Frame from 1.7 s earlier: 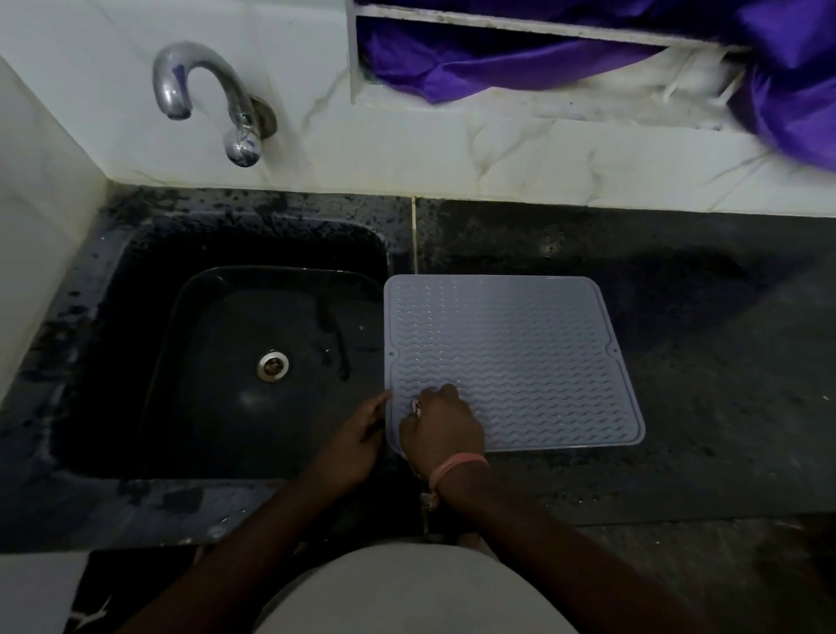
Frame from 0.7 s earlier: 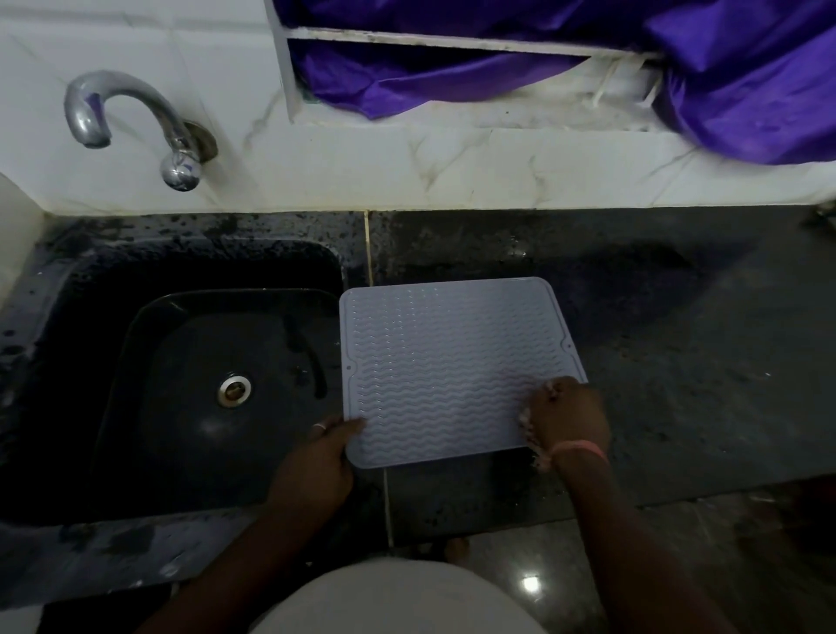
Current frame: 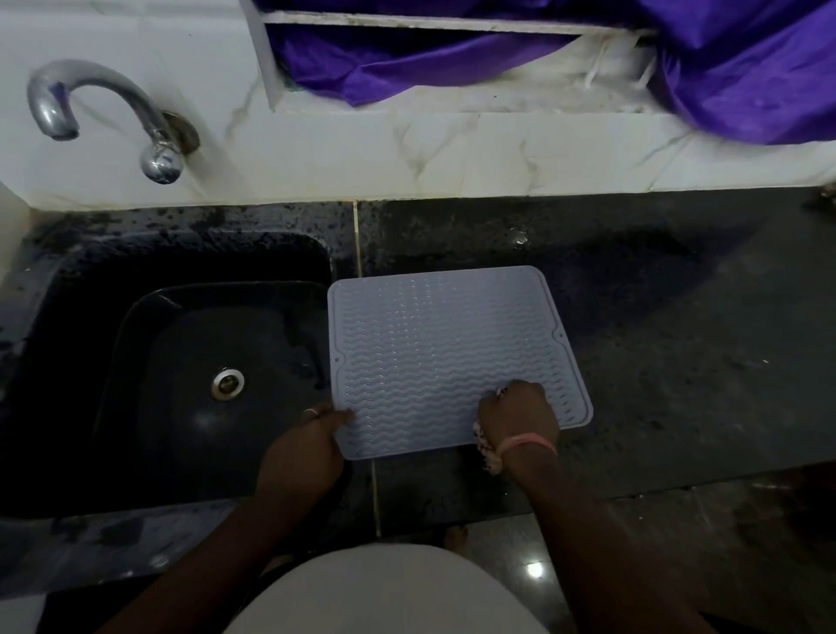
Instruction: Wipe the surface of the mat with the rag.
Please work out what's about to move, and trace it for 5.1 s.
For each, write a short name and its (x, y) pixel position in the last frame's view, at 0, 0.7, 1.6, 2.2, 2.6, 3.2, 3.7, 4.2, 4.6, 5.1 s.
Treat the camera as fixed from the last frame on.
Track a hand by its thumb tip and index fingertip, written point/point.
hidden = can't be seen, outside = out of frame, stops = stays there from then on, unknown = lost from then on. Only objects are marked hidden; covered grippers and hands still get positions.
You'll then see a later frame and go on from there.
checkered rag: (487, 438) (371, 441) (409, 432) (536, 429) (492, 445) (401, 448) (343, 442) (439, 434) (540, 437) (529, 450)
left hand: (338, 446)/(352, 410) (327, 449)/(350, 415) (323, 455)/(347, 421) (331, 453)/(349, 422) (330, 451)/(350, 422) (321, 449)/(350, 423) (316, 458)/(337, 422) (322, 453)/(351, 426) (328, 455)/(354, 431) (333, 459)/(357, 431)
right hand: (491, 392)/(502, 404) (367, 419)/(380, 421) (409, 400)/(410, 416) (546, 394)/(547, 406) (499, 408)/(504, 422) (401, 427)/(413, 432) (337, 440)/(349, 436) (439, 400)/(440, 409) (557, 402)/(556, 417) (540, 411)/(543, 417)

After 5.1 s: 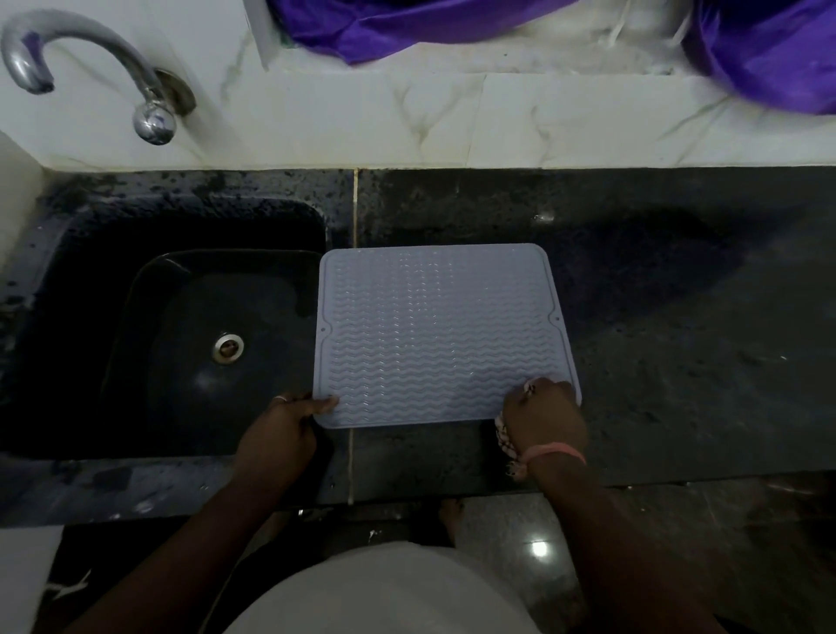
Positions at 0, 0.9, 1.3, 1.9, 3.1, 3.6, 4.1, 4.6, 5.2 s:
checkered rag: (509, 433) (346, 434) (316, 425) (455, 425) (461, 442) (395, 446) (338, 449) (317, 448) (433, 442)
left hand: (311, 426)/(337, 401) (288, 432)/(325, 400) (292, 440)/(308, 406) (294, 434)/(326, 412) (299, 428)/(329, 408) (295, 432)/(328, 408) (287, 437)/(325, 408) (289, 435)/(310, 406) (295, 433)/(326, 411)
right hand: (524, 394)/(528, 401) (346, 411)/(361, 414) (311, 418)/(326, 416) (464, 390)/(462, 402) (477, 397)/(484, 408) (403, 407)/(416, 418) (337, 421)/(350, 424) (309, 421)/(321, 425) (443, 401)/(443, 425)

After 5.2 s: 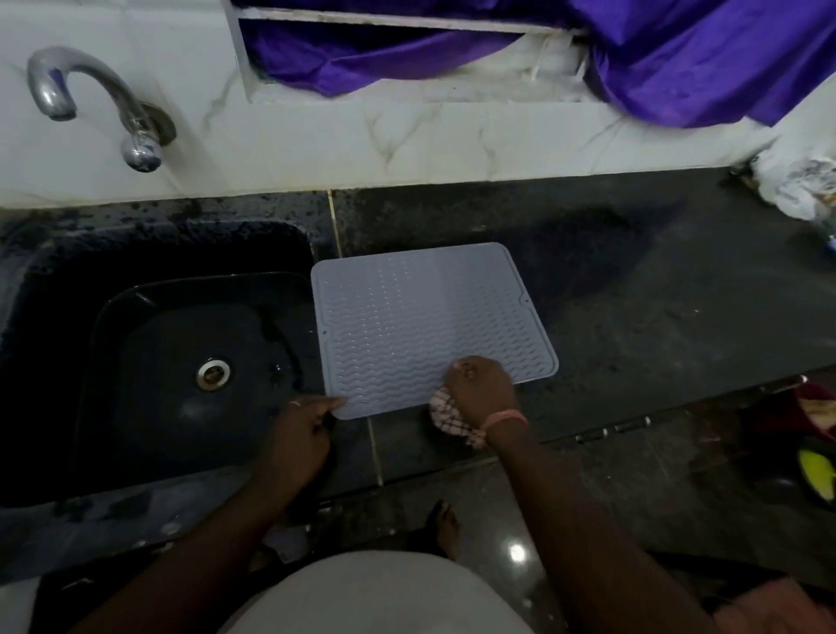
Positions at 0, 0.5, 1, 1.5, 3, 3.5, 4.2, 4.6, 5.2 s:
checkered rag: (449, 410) (532, 402) (518, 414) (459, 431) (340, 432) (509, 342) (366, 354) (490, 328) (336, 358)
left hand: (317, 428)/(345, 402) (331, 443)/(349, 409) (329, 437)/(350, 407) (321, 440)/(347, 407) (308, 439)/(327, 411) (344, 390)/(340, 331) (337, 397)/(338, 334) (325, 364)/(329, 310) (327, 351)/(337, 307)
right hand: (452, 374)/(456, 394) (539, 369)/(544, 378) (524, 377)/(527, 382) (461, 393)/(469, 400) (327, 402)/(324, 410) (506, 324)/(521, 329) (355, 357)/(372, 350) (483, 323)/(487, 321) (326, 364)/(339, 353)

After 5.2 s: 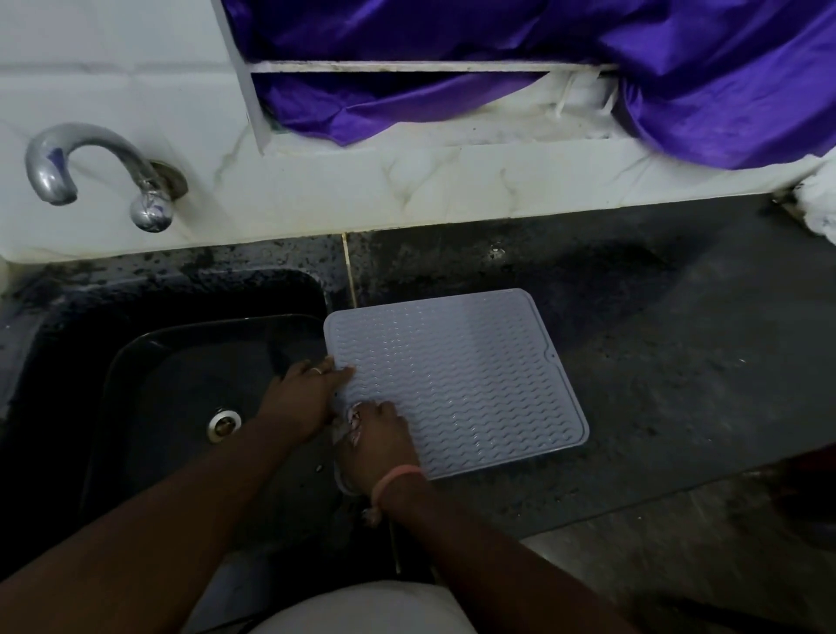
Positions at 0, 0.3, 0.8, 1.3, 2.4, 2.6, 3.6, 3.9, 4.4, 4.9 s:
checkered rag: (351, 427) (502, 381) (356, 447) (532, 366) (431, 351) (376, 379) (445, 305) (508, 293) (363, 335) (464, 302)
left hand: (341, 414)/(352, 365) (354, 415)/(355, 364) (348, 407)/(354, 367) (357, 415)/(355, 352) (355, 385)/(359, 331) (354, 384)/(360, 332) (355, 367)/(350, 309) (343, 361)/(340, 310) (340, 359)/(338, 309) (340, 366)/(335, 313)
right hand: (340, 436)/(354, 420) (498, 373)/(501, 381) (348, 458)/(361, 440) (530, 356)/(545, 357) (429, 343)/(442, 341) (366, 384)/(377, 391) (438, 304)/(441, 314) (500, 293)/(514, 297) (356, 311)/(362, 326) (462, 298)/(473, 303)

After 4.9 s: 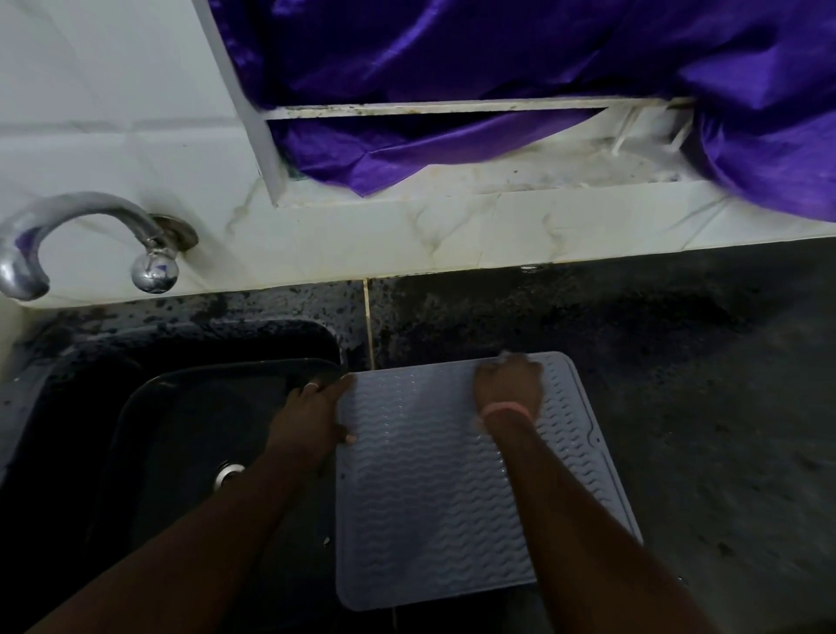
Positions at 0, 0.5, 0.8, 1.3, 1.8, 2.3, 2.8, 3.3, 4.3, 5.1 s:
checkered rag: (496, 369) (445, 380) (517, 379) (338, 375) (340, 386) (336, 436) (344, 466) (345, 511) (425, 568) (653, 534)
left hand: (351, 440)/(350, 375) (333, 414)/(332, 395) (342, 414)/(345, 397) (326, 428)/(339, 413) (316, 470)/(327, 442) (271, 471)/(319, 471) (237, 500)/(313, 489) (223, 552)/(312, 536) (302, 555)/(336, 546) (408, 545)/(416, 506)
right hand: (493, 365)/(506, 368) (440, 366)/(439, 380) (522, 350)/(543, 357) (323, 385)/(345, 381) (338, 401)/(339, 393) (340, 451)/(347, 444) (340, 475)/(345, 467) (334, 511)/(339, 509) (414, 571)/(441, 561) (637, 544)/(659, 527)

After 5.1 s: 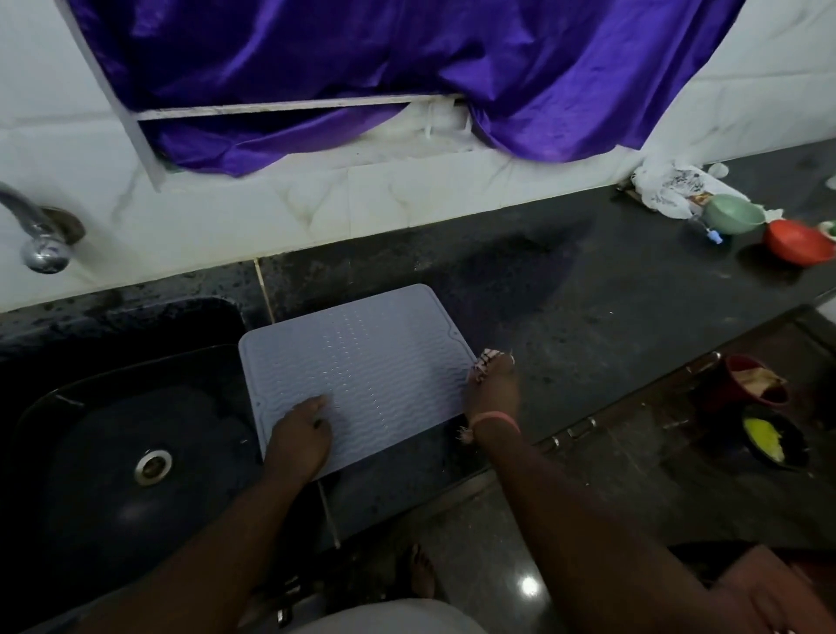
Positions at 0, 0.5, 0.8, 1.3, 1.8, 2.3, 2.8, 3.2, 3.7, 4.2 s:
checkered rag: (486, 365) (435, 363) (470, 367) (446, 324) (490, 357) (432, 315) (419, 266) (441, 332) (413, 277) (351, 283)
left hand: (318, 423)/(322, 399) (319, 399)/(326, 406) (379, 381)/(367, 352) (437, 391)/(424, 335) (435, 377)/(422, 333) (420, 336)/(411, 311) (415, 341)/(413, 306) (423, 341)/(413, 304) (354, 357)/(314, 320) (340, 366)/(304, 324)
right hand: (477, 373)/(490, 361) (431, 365)/(434, 363) (466, 370)/(472, 368) (450, 332)/(443, 316) (484, 358)/(478, 350) (439, 313)/(439, 311) (423, 270)/(426, 269) (447, 334)/(446, 331) (415, 292)/(422, 273) (354, 299)/(366, 281)

